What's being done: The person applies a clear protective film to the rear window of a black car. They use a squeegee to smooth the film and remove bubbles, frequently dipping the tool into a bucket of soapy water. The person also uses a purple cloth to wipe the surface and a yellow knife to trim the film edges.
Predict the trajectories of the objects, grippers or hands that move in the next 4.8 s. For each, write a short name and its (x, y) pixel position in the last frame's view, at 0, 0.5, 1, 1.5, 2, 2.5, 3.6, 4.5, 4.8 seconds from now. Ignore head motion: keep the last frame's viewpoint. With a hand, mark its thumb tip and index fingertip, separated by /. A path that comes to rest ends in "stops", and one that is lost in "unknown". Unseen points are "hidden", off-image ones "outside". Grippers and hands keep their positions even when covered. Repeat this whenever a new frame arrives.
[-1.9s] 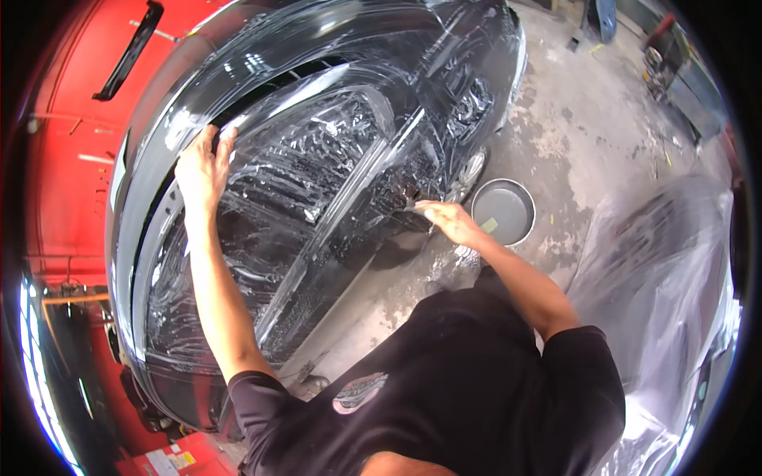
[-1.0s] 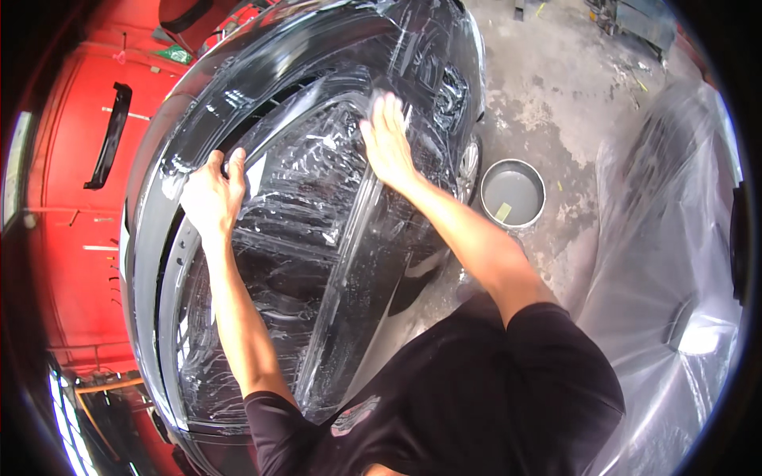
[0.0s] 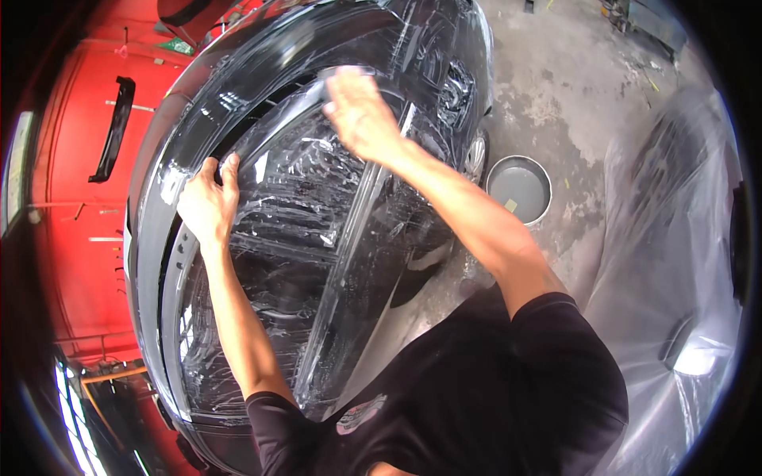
gray sanding pad with yellow backing: (341, 81) (317, 82) (360, 72) (306, 101) (363, 102) (384, 103) (379, 117) (377, 124) (377, 123)
left hand: (233, 153)/(215, 167) (232, 163)/(213, 178) (234, 159)/(215, 178) (232, 159)/(214, 177) (233, 159)/(211, 175) (232, 155)/(208, 167) (232, 155)/(207, 166) (227, 156)/(205, 168) (226, 157)/(200, 167)
right hand: (331, 108)/(338, 75) (316, 107)/(321, 74) (342, 99)/(345, 71) (307, 116)/(311, 83) (349, 120)/(363, 89) (366, 117)/(386, 97) (355, 130)/(372, 107) (359, 134)/(377, 114) (364, 142)/(380, 120)

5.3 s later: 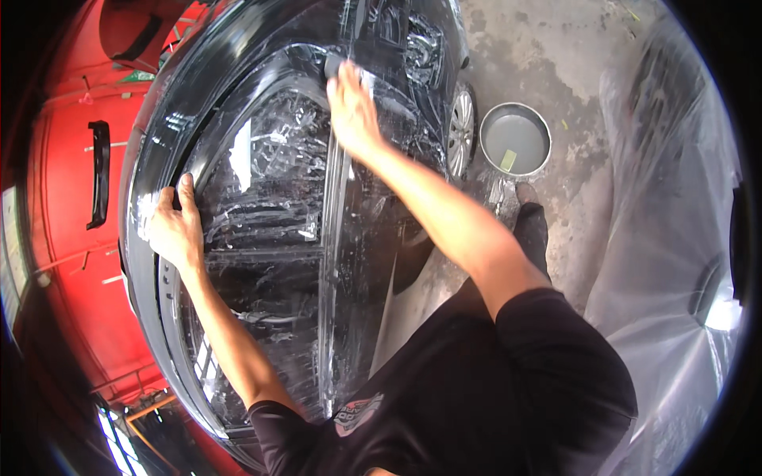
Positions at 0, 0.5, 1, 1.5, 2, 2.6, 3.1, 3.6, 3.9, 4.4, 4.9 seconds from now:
gray sanding pad with yellow backing: (341, 71) (335, 89) (315, 62) (334, 77) (286, 56) (289, 73) (307, 63) (293, 59) (319, 66) (334, 75) (234, 121)
left hand: (187, 173)/(172, 189) (188, 180)/(171, 196) (187, 175)/(174, 193) (189, 177)/(176, 196) (189, 169)/(180, 193) (193, 179)/(185, 200) (187, 170)/(182, 199) (189, 174)/(181, 199) (185, 170)/(173, 186) (186, 169)/(180, 193) (175, 170)/(187, 195)
right hand: (329, 83)/(344, 64) (327, 112)/(338, 87) (302, 91)/(317, 58) (324, 103)/(335, 72) (283, 83)/(283, 51) (294, 106)/(278, 79) (297, 91)/(306, 57) (292, 89)/(301, 56) (310, 91)/(326, 61) (311, 96)/(324, 63) (244, 161)/(224, 123)

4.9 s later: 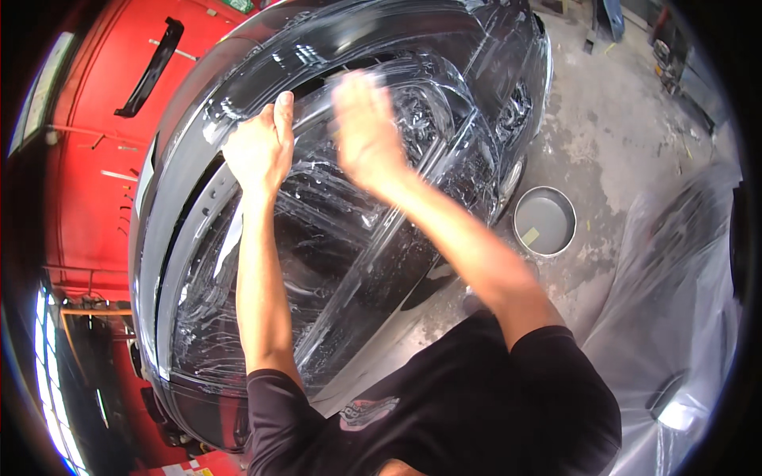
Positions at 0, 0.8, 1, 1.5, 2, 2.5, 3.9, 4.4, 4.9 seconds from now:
gray sanding pad with yellow backing: (355, 87) (363, 85) (362, 92) (446, 62) (447, 119) (445, 112) (338, 102) (317, 138) (321, 65)
left hand: (286, 94)/(274, 125) (285, 98)/(274, 126) (284, 102)/(274, 128) (285, 89)/(271, 114) (282, 95)/(267, 111) (283, 99)/(265, 116) (278, 106)/(270, 133) (298, 85)/(298, 114) (324, 92)/(298, 89)
right hand: (343, 126)/(345, 83) (352, 122)/(356, 81) (360, 125)/(349, 89) (427, 77)/(444, 57) (425, 136)/(450, 115) (424, 120)/(445, 105) (332, 140)/(333, 97) (333, 158)/(321, 135) (325, 24)/(314, 42)

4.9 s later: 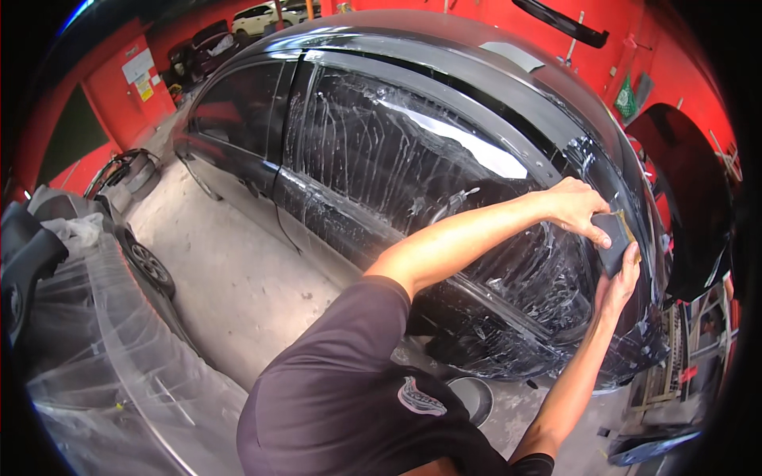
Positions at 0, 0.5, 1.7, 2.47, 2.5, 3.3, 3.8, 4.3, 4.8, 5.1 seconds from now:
gray sanding pad with yellow backing: (614, 242) (600, 191) (563, 224) (498, 139) (474, 120) (513, 152) (468, 118) (479, 123) (549, 190) (505, 140)
left hand: (605, 252)/(599, 223) (590, 197)/(584, 197) (550, 241)/(567, 222) (505, 165)/(520, 136) (484, 142)/(495, 111) (519, 173)/(530, 153) (481, 130)/(487, 108) (495, 139)/(496, 116) (553, 215)/(564, 188) (511, 158)/(520, 138)
right hand: (639, 245)/(626, 230) (611, 242)/(606, 245) (596, 249)/(598, 276) (594, 247)/(597, 273) (592, 245)/(598, 272) (597, 252)/(596, 278) (594, 249)/(589, 269) (589, 250)/(586, 250) (609, 246)/(590, 254) (612, 254)/(588, 259)

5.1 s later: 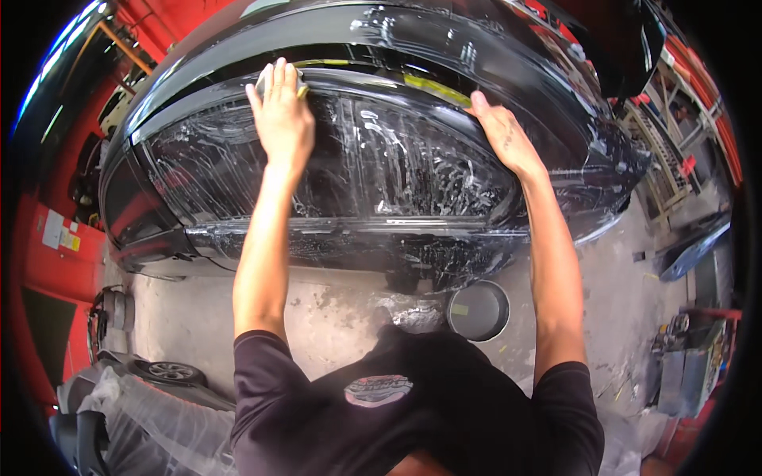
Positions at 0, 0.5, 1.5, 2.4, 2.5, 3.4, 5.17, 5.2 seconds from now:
gray sanding pad with yellow backing: (280, 82) (210, 98) (167, 120) (161, 124) (144, 133) (168, 123) (145, 135) (151, 128)
left hand: (299, 91)/(293, 68) (223, 99)/(215, 81) (176, 116)/(167, 108) (168, 123)/(158, 115) (151, 131)/(142, 126) (173, 120)/(162, 113) (150, 128)/(140, 123) (161, 123)/(150, 118)
right hand: (477, 94)/(470, 116) (473, 97)/(485, 122) (405, 65)/(440, 89) (422, 66)/(460, 88) (413, 62)/(451, 84) (429, 58)/(462, 86) (421, 60)/(456, 88) (421, 59)/(455, 87)

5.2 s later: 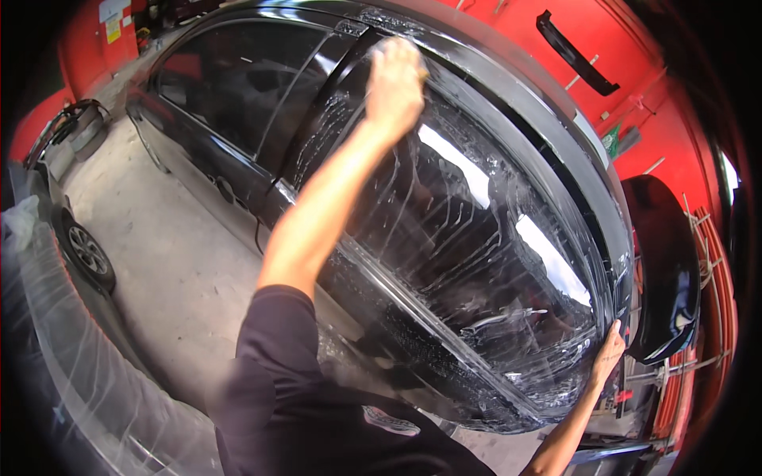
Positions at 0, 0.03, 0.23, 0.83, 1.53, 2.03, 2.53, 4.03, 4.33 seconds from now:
gray sanding pad with yellow backing: (399, 59) (415, 67) (459, 103) (408, 68) (398, 57) (480, 127) (525, 175) (478, 109) (508, 137)
left hand: (418, 66)/(412, 42) (435, 84)/(430, 57) (462, 123)/(475, 100) (420, 80)/(418, 60) (413, 71)/(412, 51) (484, 148)/(499, 125) (529, 205)/(547, 177) (485, 124)/(493, 102) (503, 149)/(524, 134)

